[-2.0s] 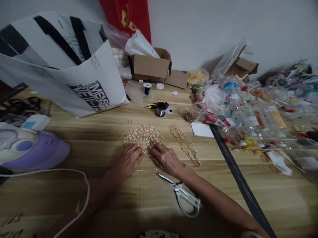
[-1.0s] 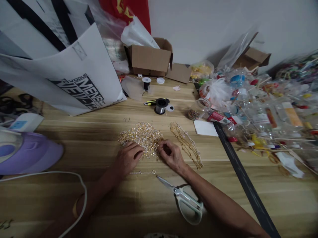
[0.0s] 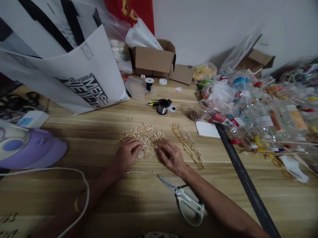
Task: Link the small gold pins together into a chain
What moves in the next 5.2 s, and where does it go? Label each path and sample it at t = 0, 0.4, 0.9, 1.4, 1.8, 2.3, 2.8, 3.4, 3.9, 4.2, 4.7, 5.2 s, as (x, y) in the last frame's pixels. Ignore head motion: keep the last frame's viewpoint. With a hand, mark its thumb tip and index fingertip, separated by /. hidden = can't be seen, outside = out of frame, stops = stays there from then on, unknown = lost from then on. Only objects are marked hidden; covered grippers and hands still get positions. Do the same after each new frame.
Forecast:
white-handled scissors: (183, 197) (183, 197) (183, 197) (183, 197) (183, 197) (183, 197) (183, 197) (183, 197) (183, 197) (183, 197) (183, 197) (187, 206)
small gold pin: hidden hidden hidden (145, 152) (151, 158) (151, 159) (151, 160) (153, 163) (155, 179) (155, 181) (156, 183) (152, 186)
left hand: (140, 145)/(144, 145) (139, 145)/(140, 146) (143, 158)/(141, 164) (144, 153)/(143, 154) (151, 157)/(150, 158) (153, 159)/(151, 159) (151, 160)/(149, 157) (151, 167)/(151, 165) (148, 181)/(152, 187) (147, 185)/(149, 190) (148, 187)/(149, 190) (143, 158)/(142, 165)
right hand: (161, 151)/(156, 146) (161, 151)/(156, 147) (161, 151)/(156, 148) (162, 151)/(156, 149) (154, 162)/(153, 150) (153, 165)/(153, 160) (153, 163)/(154, 164) (154, 163)/(157, 165) (158, 181)/(157, 182) (157, 184)/(159, 185) (160, 182)/(156, 179) (167, 183)/(161, 180)

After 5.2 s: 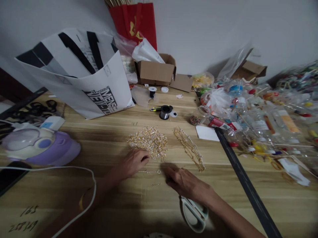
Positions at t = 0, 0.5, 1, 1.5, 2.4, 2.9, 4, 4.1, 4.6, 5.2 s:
left hand: (148, 158)/(147, 164) (151, 149)/(152, 149) (146, 141)/(147, 141) (147, 140)/(146, 140) (138, 140)/(139, 140) (136, 138)/(138, 139) (140, 141)/(145, 140) (140, 140)/(145, 139) (142, 140)/(148, 140) (149, 145)/(156, 142)
right hand: (170, 181)/(165, 178) (167, 172)/(167, 169) (162, 146)/(161, 147) (155, 152)/(150, 146) (158, 149)/(154, 144) (159, 147)/(155, 141) (159, 148)/(156, 140) (159, 147)/(157, 138) (157, 148)/(155, 143) (159, 146)/(156, 138)

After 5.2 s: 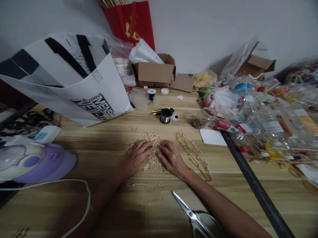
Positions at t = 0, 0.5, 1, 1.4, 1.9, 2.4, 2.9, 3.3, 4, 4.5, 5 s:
left hand: (149, 155)/(156, 150) (150, 155)/(151, 158) (150, 157)/(150, 161) (149, 157)/(150, 160) (149, 157)/(150, 160) (149, 156)/(149, 160) (149, 156)/(151, 159) (150, 157)/(153, 158) (155, 161)/(157, 163) (155, 159)/(153, 162) (162, 164)/(161, 167)
right hand: (160, 155)/(157, 147) (160, 159)/(156, 156) (162, 147)/(157, 145) (155, 144)/(155, 145) (157, 146)/(157, 147) (159, 146)/(158, 147) (166, 147)/(164, 147) (173, 153)/(171, 154) (179, 154)/(179, 155) (177, 156)/(176, 158) (178, 160)/(175, 161)

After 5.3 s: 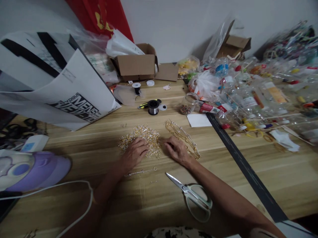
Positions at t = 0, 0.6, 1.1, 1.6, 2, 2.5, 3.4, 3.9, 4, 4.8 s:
left hand: (149, 150)/(150, 152) (145, 148)/(146, 150) (142, 148)/(145, 149) (147, 150)/(148, 152) (148, 150)/(148, 152) (144, 147)/(144, 149) (145, 148)/(147, 148) stops

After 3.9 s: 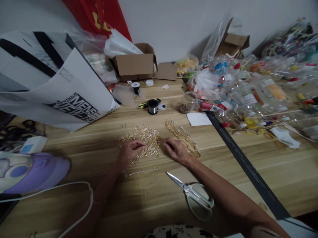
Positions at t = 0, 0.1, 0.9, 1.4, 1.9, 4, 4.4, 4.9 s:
small gold pin: (146, 146) (147, 146) (148, 147) (157, 168) (160, 179) hidden (153, 180) (153, 180)
left hand: (146, 147)/(145, 146) (146, 148)/(145, 146) (147, 149)/(148, 146) (156, 168)/(158, 170) (158, 179)/(162, 182) (170, 189)/(168, 192) (146, 145)/(145, 149) (158, 138)/(158, 140)

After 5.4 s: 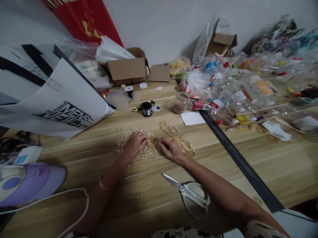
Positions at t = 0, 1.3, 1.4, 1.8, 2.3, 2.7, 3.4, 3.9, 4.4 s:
left hand: (148, 140)/(148, 142) (142, 146)/(142, 143) (142, 146)/(142, 143) (142, 146)/(143, 142) (142, 146)/(143, 144) (142, 146)/(143, 138) (142, 147)/(147, 140) (141, 145)/(143, 143) (143, 146)/(144, 144)
right hand: (160, 145)/(158, 145) (156, 150)/(153, 151) (155, 150)/(153, 151) (152, 157)/(147, 157) (152, 150)/(149, 150) (144, 145)/(142, 145) (147, 144)/(148, 147) (147, 143)/(147, 143) (144, 149)/(144, 148)

